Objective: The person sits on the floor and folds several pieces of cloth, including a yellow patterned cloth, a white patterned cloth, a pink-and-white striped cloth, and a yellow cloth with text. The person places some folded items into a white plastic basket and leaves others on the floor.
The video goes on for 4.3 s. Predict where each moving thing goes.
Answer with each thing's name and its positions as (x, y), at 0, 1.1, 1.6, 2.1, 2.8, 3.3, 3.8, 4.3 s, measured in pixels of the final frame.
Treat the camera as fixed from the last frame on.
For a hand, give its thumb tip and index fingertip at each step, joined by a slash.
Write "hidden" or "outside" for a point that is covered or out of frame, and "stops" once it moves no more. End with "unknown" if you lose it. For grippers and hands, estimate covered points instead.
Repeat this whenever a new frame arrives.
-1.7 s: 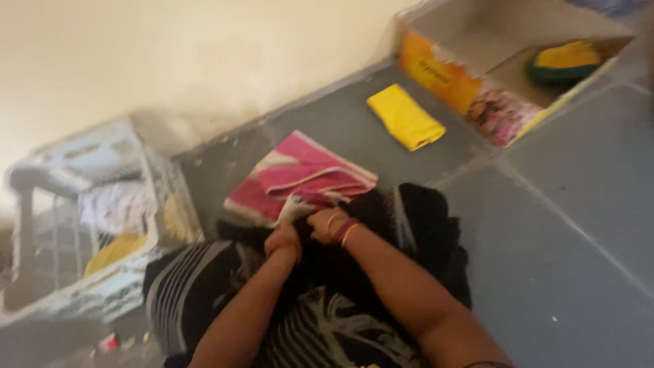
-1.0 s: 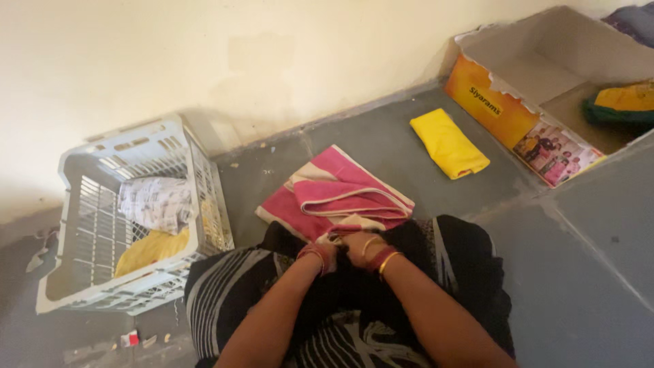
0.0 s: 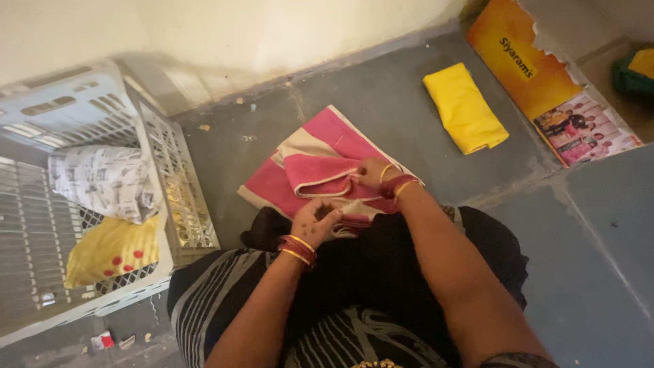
pink-and-white striped towel: (325, 174) (327, 165) (353, 167) (308, 170) (300, 175) (303, 183) (298, 183) (295, 178)
left hand: (340, 210)/(339, 206) (245, 170)/(238, 152) (167, 162)/(153, 157) (276, 179)/(263, 161) (291, 184)/(290, 180) (279, 179)/(278, 176) (278, 190)/(280, 184) (313, 205)/(313, 198)
right hand: (355, 184)/(356, 178) (378, 178)/(380, 170) (534, 114)/(520, 93) (345, 195)/(349, 191) (342, 210)/(339, 208) (335, 254)/(325, 228) (332, 210)/(327, 209) (353, 178)/(352, 167)

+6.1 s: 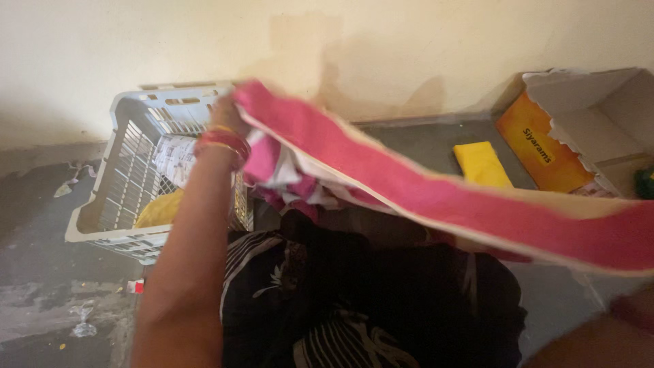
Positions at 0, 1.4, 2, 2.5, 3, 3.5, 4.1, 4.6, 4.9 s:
pink-and-white striped towel: (399, 186) (335, 194) (339, 198) (324, 197) (324, 200) (323, 197) (330, 194) (345, 198) (337, 201)
left hand: (253, 104)/(256, 102) (346, 216)/(348, 215) (341, 217)/(343, 215) (341, 216)/(341, 212) (342, 219)/(339, 215) (339, 217)/(337, 214) (344, 217)/(339, 214) (333, 209)/(330, 206) (345, 220)/(343, 217)
right hand: (621, 202)/(627, 194) (370, 207)/(368, 203) (419, 183)/(417, 184) (356, 216)/(358, 209) (397, 193)/(401, 192) (382, 201)/(389, 196) (390, 198)/(391, 193) (412, 190)/(424, 189) (341, 229)/(337, 216)

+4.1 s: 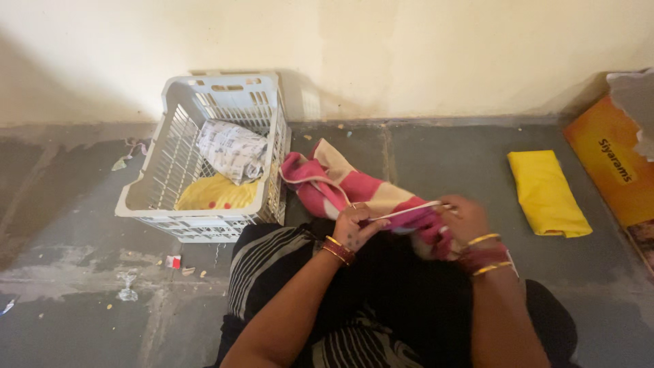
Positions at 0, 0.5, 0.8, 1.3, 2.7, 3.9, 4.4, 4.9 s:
pink-and-white striped towel: (373, 196) (389, 203) (380, 205) (380, 206) (428, 190) (346, 186) (388, 195) (391, 205)
left hand: (386, 224)/(381, 220) (375, 213)/(372, 209) (387, 226)/(384, 222) (379, 218)/(376, 214) (377, 168)/(372, 159) (395, 245)/(394, 227) (378, 239)/(380, 229) (379, 239)/(381, 232)
right hand: (438, 207)/(439, 201) (465, 201)/(478, 201) (381, 235)/(378, 220) (433, 208)/(433, 204) (497, 133)/(498, 137) (376, 136)/(368, 121) (403, 215)/(400, 210) (391, 226)/(385, 217)

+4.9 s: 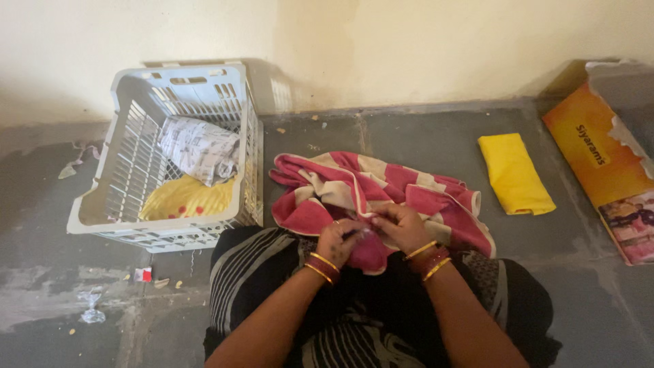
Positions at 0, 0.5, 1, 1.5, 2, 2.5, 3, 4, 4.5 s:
pink-and-white striped towel: (376, 199) (375, 200) (377, 198) (375, 193) (374, 195) (397, 200) (407, 201) (424, 143) (393, 187)
left hand: (365, 235)/(366, 228) (358, 225)/(355, 219) (360, 225)/(355, 222) (360, 228)/(360, 213) (354, 230)/(357, 218) (357, 229)/(360, 218) (354, 224)/(347, 217) (302, 37)/(300, 27) (353, 209)/(353, 202)
right hand: (376, 220)/(370, 212) (371, 224)/(367, 221) (378, 220)/(374, 210) (370, 223)/(367, 213) (431, 203)/(429, 190) (506, 204)/(510, 195) (524, 191)/(530, 186) outside (547, 185)/(552, 184)

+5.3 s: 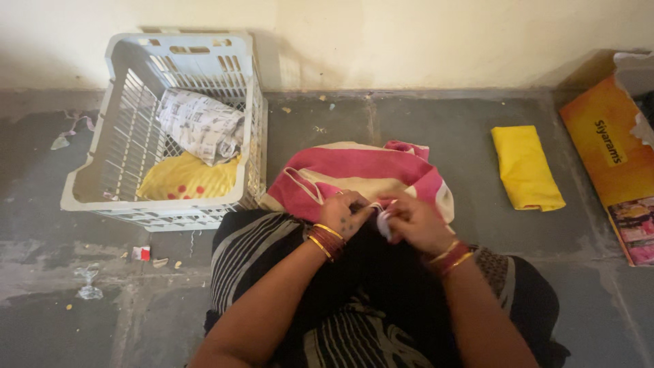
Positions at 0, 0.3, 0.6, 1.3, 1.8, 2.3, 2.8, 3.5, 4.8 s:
pink-and-white striped towel: (363, 182) (357, 182) (372, 184) (395, 187) (389, 186) (391, 190) (394, 191) (409, 198) (393, 208)
left hand: (373, 209)/(366, 206) (374, 211)/(370, 203) (371, 218)/(364, 204) (324, 198)/(317, 192) (356, 200)/(347, 192) (322, 191)/(321, 184) (287, 206)/(291, 199) (306, 207)/(305, 198) (419, 335)/(428, 293)
right hand: (394, 225)/(384, 208) (383, 218)/(377, 205) (450, 183)/(451, 174) (480, 177)/(483, 170) (469, 178)/(470, 170) (469, 178)/(470, 169) (463, 180)/(465, 169) (478, 172)/(480, 161) (320, 101)/(322, 73)

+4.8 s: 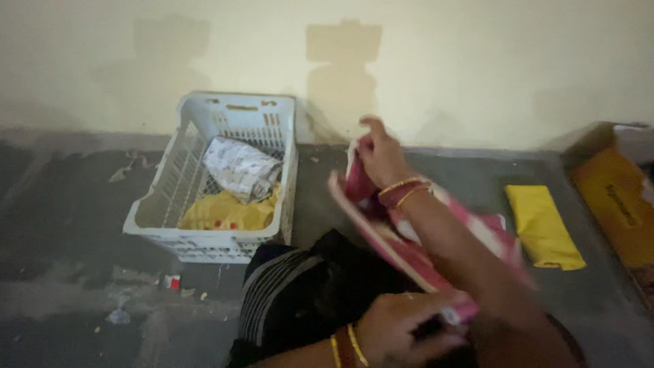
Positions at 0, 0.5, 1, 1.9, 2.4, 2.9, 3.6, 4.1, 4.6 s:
pink-and-white striped towel: (424, 235) (415, 225) (430, 226) (421, 228) (420, 232) (448, 215) (528, 169) (487, 137) (504, 26)
left hand: (450, 341)/(458, 303) (421, 251)/(422, 243) (413, 254)/(409, 247) (399, 245)/(400, 240) (319, 227)/(316, 228) (337, 157)/(352, 154) outside unknown
right hand: (362, 146)/(365, 125) (430, 234)/(425, 225) (420, 250)/(415, 239) (430, 246)/(428, 233) (466, 237)/(468, 227) (558, 198)/(564, 188) outside outside outside

